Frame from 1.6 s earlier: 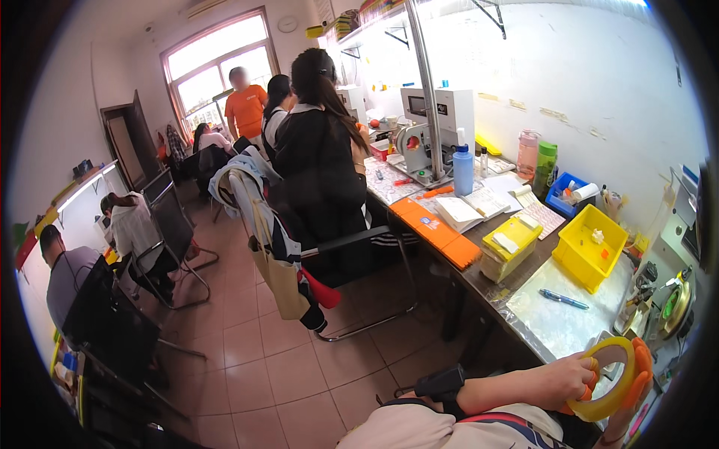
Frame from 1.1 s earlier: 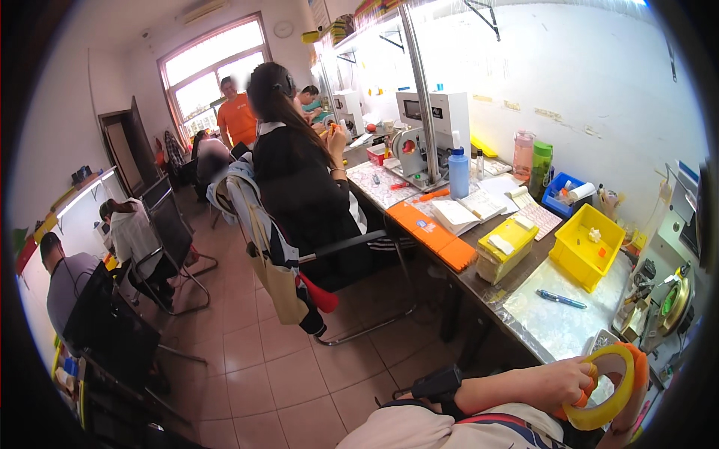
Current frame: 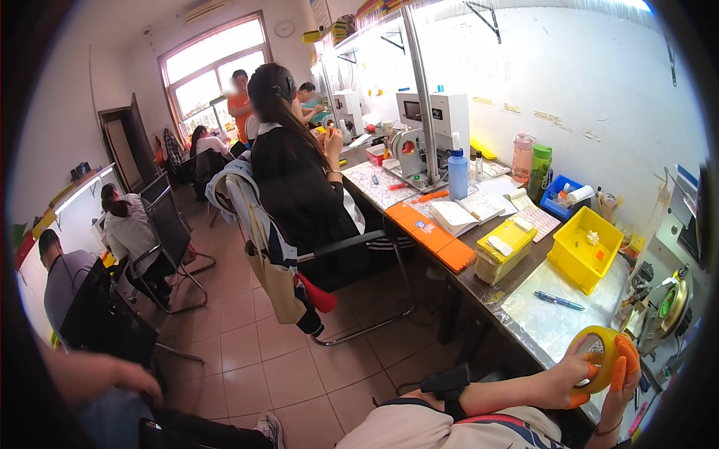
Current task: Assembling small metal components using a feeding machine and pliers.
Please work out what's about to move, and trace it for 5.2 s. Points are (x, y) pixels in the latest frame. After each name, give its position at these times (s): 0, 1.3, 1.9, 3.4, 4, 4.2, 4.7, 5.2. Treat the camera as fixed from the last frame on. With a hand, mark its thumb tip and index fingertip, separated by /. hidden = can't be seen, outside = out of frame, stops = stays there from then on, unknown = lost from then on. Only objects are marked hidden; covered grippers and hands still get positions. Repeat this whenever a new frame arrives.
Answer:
yellow tape roll: (594, 359) (592, 383) (587, 394) (593, 396) (591, 386) (585, 390) (582, 391) (579, 388)
left hand: (583, 399)/(592, 384) (570, 424)/(583, 409) (551, 427)/(565, 418) (550, 428)/(570, 418) (557, 412)/(602, 384) (553, 408)/(597, 388) (552, 399)/(594, 392) (571, 367)/(591, 385)
right hand: (624, 360)/(620, 345) (623, 367)/(616, 349) (624, 366)/(616, 360) (639, 372)/(630, 356) (634, 399)/(637, 355) (610, 410)/(625, 368) (611, 405)/(631, 374) (597, 410)/(619, 389)

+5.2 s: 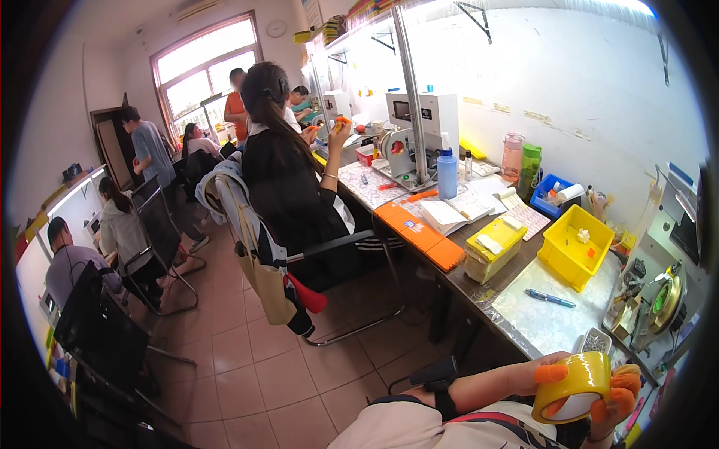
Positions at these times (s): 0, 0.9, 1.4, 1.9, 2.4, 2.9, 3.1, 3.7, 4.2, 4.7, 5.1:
yellow tape roll: (573, 387) (599, 368) (597, 375) (581, 367) (567, 371) (563, 378) (562, 382) (567, 367) (561, 375) (561, 369) (560, 369)
left hand: (564, 366)/(585, 383) (568, 410)/(585, 397) (562, 414)/(579, 397) (559, 390)/(572, 384) (548, 394)/(554, 390) (545, 400)/(555, 396) (543, 409)/(552, 403) (552, 393)/(567, 382) (545, 396)/(552, 393) stops
right hand: (592, 409)/(614, 387) (610, 389)/(612, 332) (601, 405)/(626, 366) (594, 397)/(608, 382) (582, 398)/(597, 378) (588, 395)/(602, 366) (586, 396)/(597, 369) (591, 382)/(595, 371) (590, 384)/(598, 371) (587, 385)/(589, 378) (583, 383)/(590, 363)

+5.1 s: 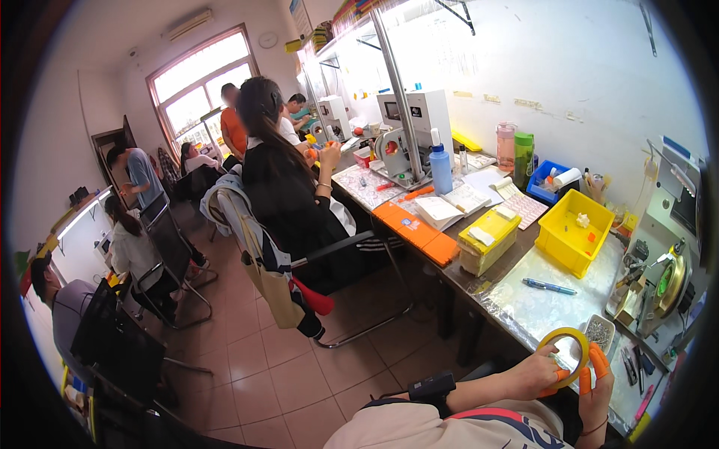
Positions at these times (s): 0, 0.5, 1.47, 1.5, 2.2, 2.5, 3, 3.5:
right hand: (585, 372)/(593, 350) (590, 376)/(596, 359) (592, 374)/(598, 356) (592, 374)/(598, 355) (590, 376)/(593, 357) (593, 376)/(597, 364) (595, 367)/(596, 358) (587, 378)/(589, 370)

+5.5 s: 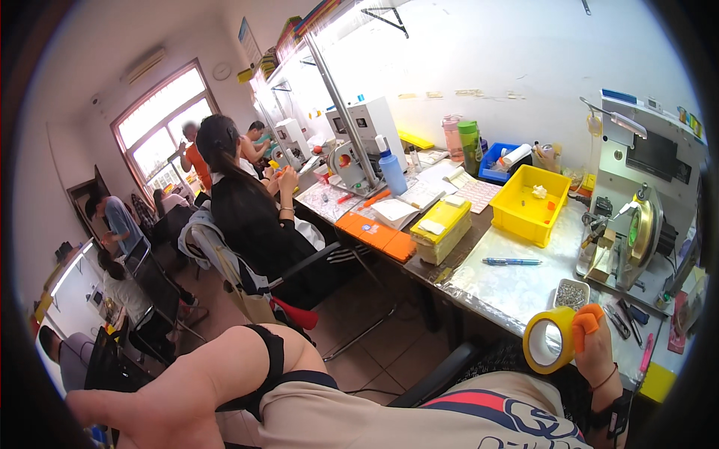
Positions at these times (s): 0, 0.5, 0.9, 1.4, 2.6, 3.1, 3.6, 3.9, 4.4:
yellow tape roll: (552, 340) (544, 347) (520, 375) (523, 353) (534, 325) (506, 330) (363, 301) (358, 277) (366, 292)
right hand: (576, 327)/(578, 326) (568, 338)/(571, 337) (543, 362)/(547, 359) (554, 344)/(571, 315) (564, 312)/(560, 312) (547, 253)/(552, 250) (475, 170)/(481, 175) (451, 166)/(461, 170) (461, 193)/(468, 200)

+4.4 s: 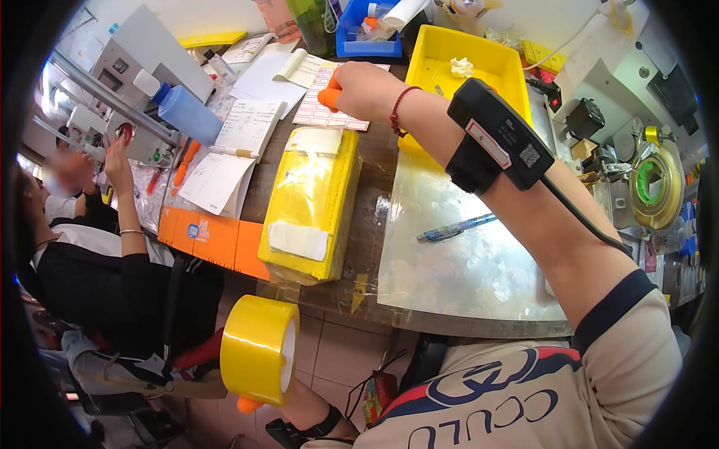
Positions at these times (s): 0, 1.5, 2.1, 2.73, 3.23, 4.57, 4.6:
yellow tape roll: (261, 349) (299, 290) (309, 280) (298, 293) (300, 309) (313, 337) (314, 337)
small metal thread snips: (603, 255) (603, 255) (596, 231) (626, 258) (532, 383) (335, 271) (334, 269)
left hand: (245, 398)/(245, 364) (271, 258)/(284, 242) (271, 244)/(280, 231) (259, 247)/(283, 236) (275, 265)/(296, 261) (295, 286)/(319, 286) (295, 287)/(320, 286)
right hand: (322, 100)/(338, 104) (594, 283)/(607, 254) (602, 241)/(604, 223) (619, 263)/(622, 244) (531, 358)/(535, 356) (344, 277)/(365, 271) (341, 277)/(362, 270)

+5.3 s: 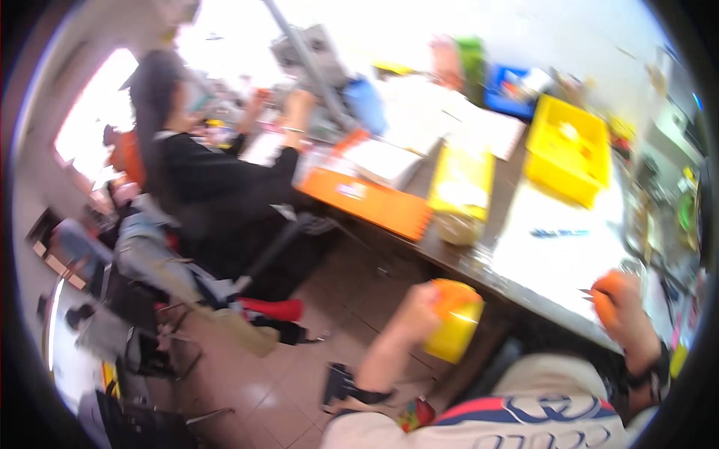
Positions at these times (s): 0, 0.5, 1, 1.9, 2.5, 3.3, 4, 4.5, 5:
yellow tape roll: (454, 326) (587, 375) (607, 382) (598, 379) (598, 378) (603, 383) (598, 382) (598, 383) (603, 391)
small metal thread snips: (590, 294) (644, 304) (677, 308) stops
left hand: (464, 297)/(472, 295) (614, 331)/(613, 340) (639, 344)/(635, 350) (635, 343)/(627, 348) (639, 332)/(626, 351) (634, 350)/(631, 355) (632, 362)/(618, 371) (633, 364)/(618, 372) (631, 373)/(623, 375)

